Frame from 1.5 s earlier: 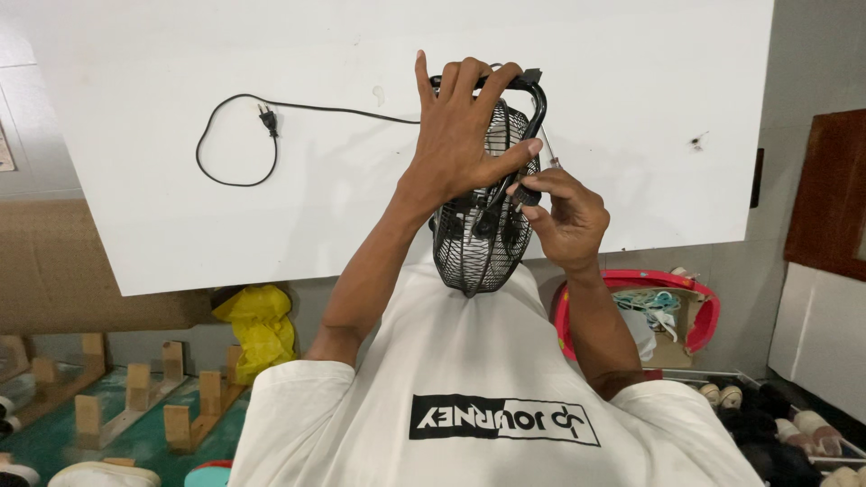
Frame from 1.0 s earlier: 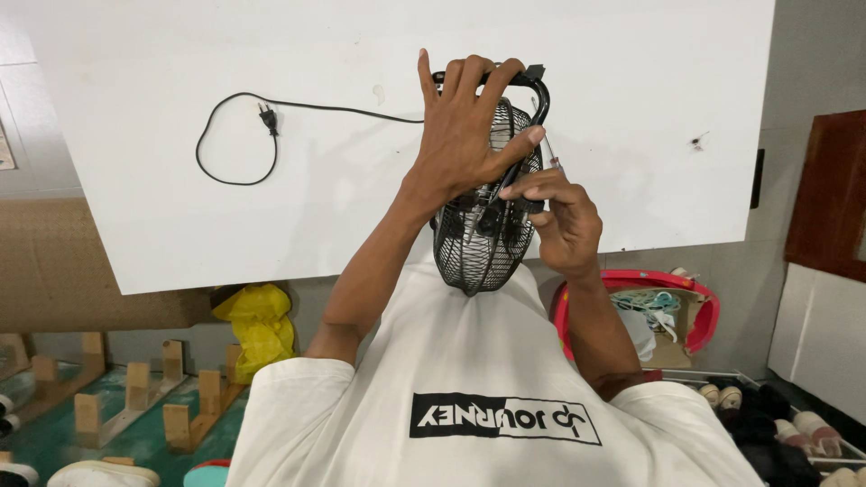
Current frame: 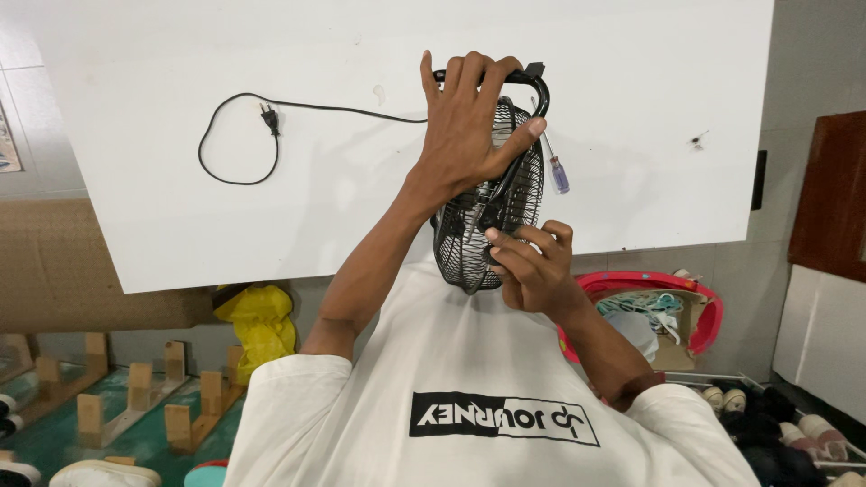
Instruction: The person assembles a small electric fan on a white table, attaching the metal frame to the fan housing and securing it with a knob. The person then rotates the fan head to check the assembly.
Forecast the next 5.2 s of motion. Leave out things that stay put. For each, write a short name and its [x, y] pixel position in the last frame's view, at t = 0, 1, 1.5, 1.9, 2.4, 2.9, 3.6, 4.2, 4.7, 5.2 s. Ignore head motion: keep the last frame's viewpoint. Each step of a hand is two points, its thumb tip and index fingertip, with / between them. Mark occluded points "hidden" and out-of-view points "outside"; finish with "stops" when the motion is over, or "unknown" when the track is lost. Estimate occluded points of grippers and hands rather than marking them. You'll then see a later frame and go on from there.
left hand: [545, 126]/[515, 70] [534, 97]/[505, 63] [526, 84]/[501, 61] [519, 68]/[491, 65] [521, 60]/[496, 61] [520, 55]/[496, 64] [519, 58]/[497, 64] [539, 92]/[497, 69] [544, 105]/[502, 72] [543, 116]/[498, 73]
right hand: [493, 256]/[498, 252] [480, 233]/[496, 213] [472, 231]/[493, 209] [467, 233]/[487, 215] [469, 229]/[494, 215] [473, 233]/[490, 216] stops

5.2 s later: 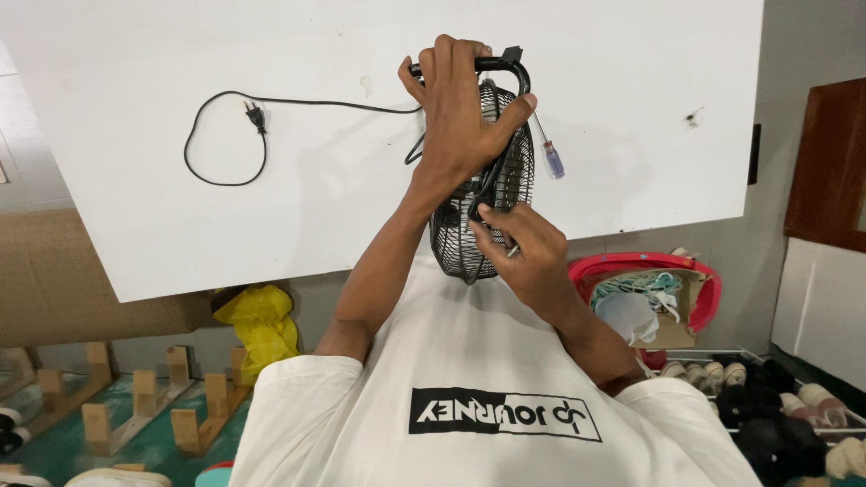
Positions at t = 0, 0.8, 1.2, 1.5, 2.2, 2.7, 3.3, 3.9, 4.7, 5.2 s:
black screw knob: hidden hidden [554, 215] [522, 224] [497, 221] stops
left hand: [534, 102]/[487, 59] [530, 112]/[490, 61] [541, 118]/[497, 62] [542, 119]/[498, 61] [542, 118]/[498, 59] [543, 118]/[500, 61] stops
right hand: [474, 227]/[484, 206] [483, 253]/[492, 212] [542, 220]/[536, 206] [514, 235]/[522, 213] [495, 238]/[488, 212] [509, 239]/[483, 212] [477, 242]/[494, 215] [455, 235]/[498, 216] [474, 239]/[499, 215] [483, 250]/[489, 207]

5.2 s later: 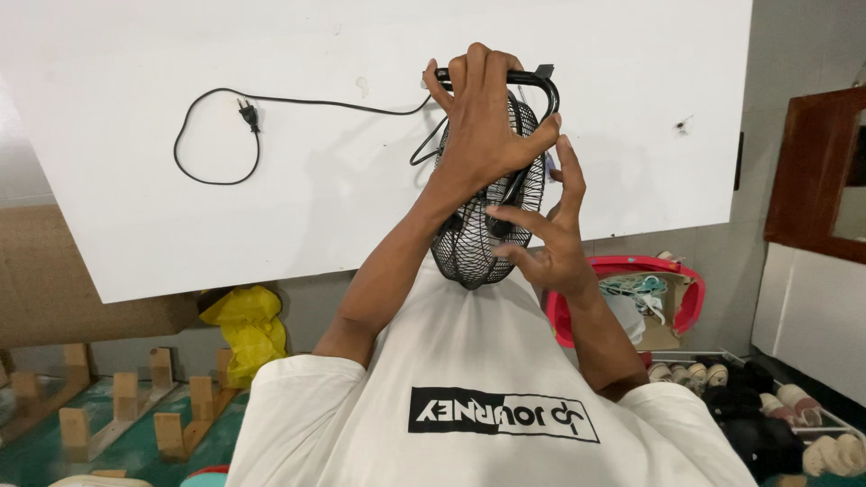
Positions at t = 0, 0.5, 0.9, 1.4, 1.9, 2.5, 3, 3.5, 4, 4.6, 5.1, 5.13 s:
right hand: [491, 255]/[498, 212] [470, 249]/[515, 219] [482, 243]/[498, 221] [476, 267]/[509, 210] [470, 244]/[515, 222] [466, 242]/[511, 222] [478, 239]/[502, 222] [483, 251]/[485, 213] [466, 252]/[505, 207] [465, 246]/[506, 209] [469, 237]/[508, 212] [468, 239]/[508, 209]

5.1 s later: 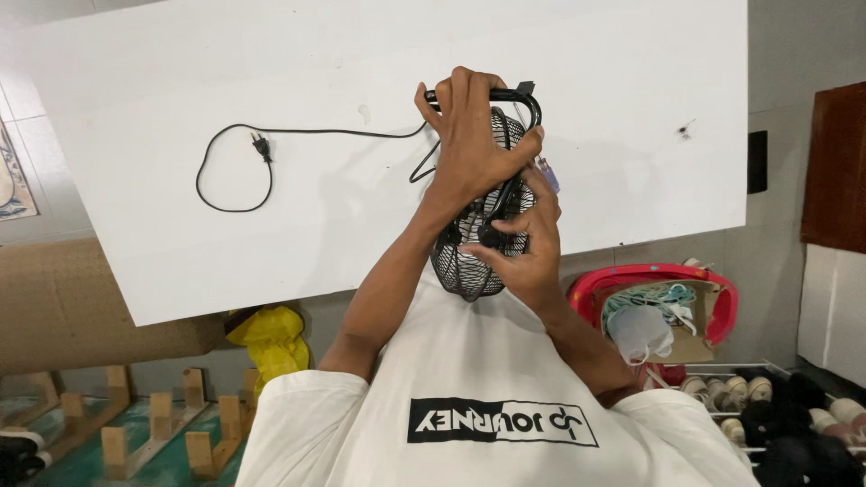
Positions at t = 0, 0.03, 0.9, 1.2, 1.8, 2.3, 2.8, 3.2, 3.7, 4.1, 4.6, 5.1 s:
right hand: [462, 250]/[498, 224] [461, 252]/[498, 222] [472, 259]/[496, 212] [490, 251]/[480, 227] [477, 261]/[489, 207] [467, 251]/[503, 222] [468, 245]/[495, 225] [480, 252]/[480, 226] [464, 246]/[494, 224] [476, 260]/[480, 220] stops

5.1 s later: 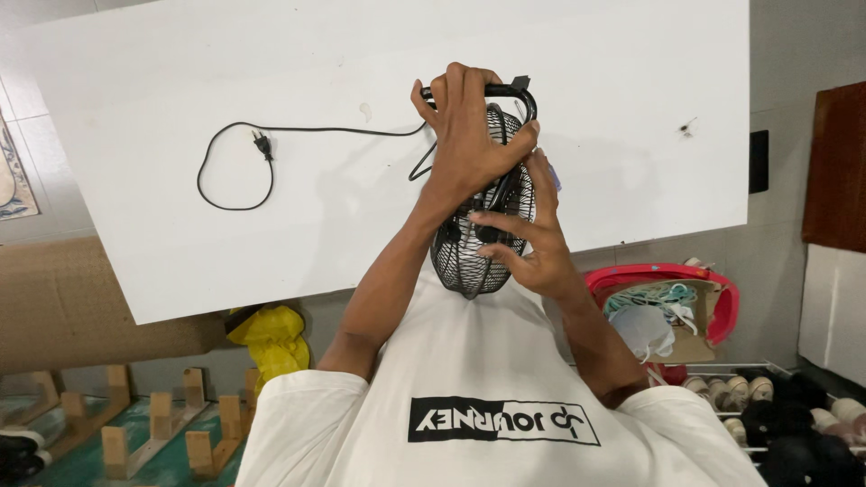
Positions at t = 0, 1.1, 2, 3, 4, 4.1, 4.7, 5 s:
black wire-cage electric fan with metal stand: [482, 199] [480, 198] [482, 201] [482, 200] [481, 202] [480, 202] [480, 186] [473, 182]
black screw knob: [487, 233] [486, 231] [488, 231] [487, 230] [489, 226] [490, 223] [497, 181] [492, 170]
left hand: [532, 134]/[496, 84] [517, 88]/[500, 91] [522, 89]/[503, 89] [520, 89]/[500, 92] [520, 87]/[500, 85] [516, 77]/[505, 79] [430, 105]/[429, 69] [390, 213]/[404, 186]
right hand: [478, 253]/[477, 218] [468, 240]/[491, 222] [484, 244]/[478, 218] [477, 244]/[487, 221] [470, 232]/[488, 207] [470, 234]/[483, 205] [466, 204]/[499, 164] [456, 192]/[496, 158]

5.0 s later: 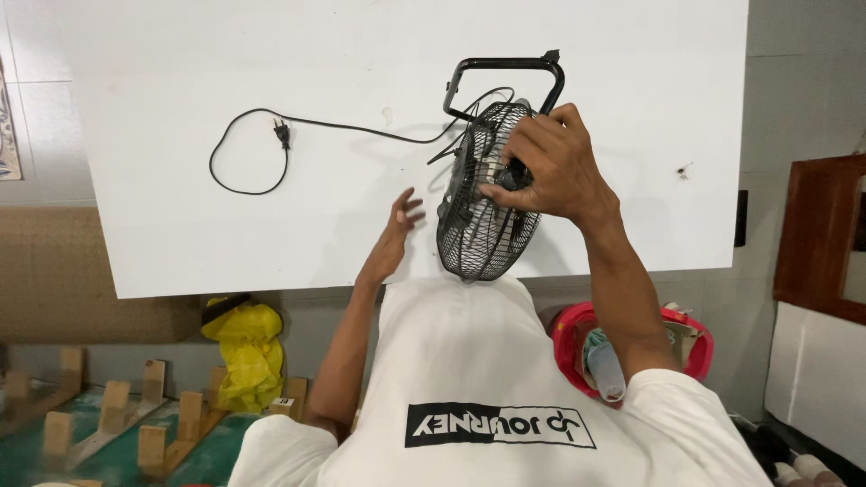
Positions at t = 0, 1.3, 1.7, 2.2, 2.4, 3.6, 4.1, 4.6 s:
black wire-cage electric fan with metal stand: [492, 185] [549, 194] [567, 205] [580, 206] [566, 193] [472, 124] [470, 119] [472, 115]
black screw knob: [511, 176] hidden hidden [712, 127] [694, 128] [567, 115] [563, 114] [572, 110]
black power cord with plug: [280, 123] [280, 123] [287, 120] [285, 130] [288, 128] [278, 144] stops
left hand: [401, 211]/[415, 189] [486, 151]/[481, 106] [471, 169]/[475, 133] [424, 128]/[422, 130] [389, 109]/[389, 109] [374, 104]/[390, 101] [374, 98]/[391, 97] [353, 118]/[373, 103]
right hand: [476, 192]/[517, 165] [648, 109]/[650, 120] [701, 107]/[687, 122] [735, 100]/[706, 125] [712, 104]/[686, 126] [575, 94]/[562, 108] [569, 91]/[559, 107] [585, 104]/[554, 102]

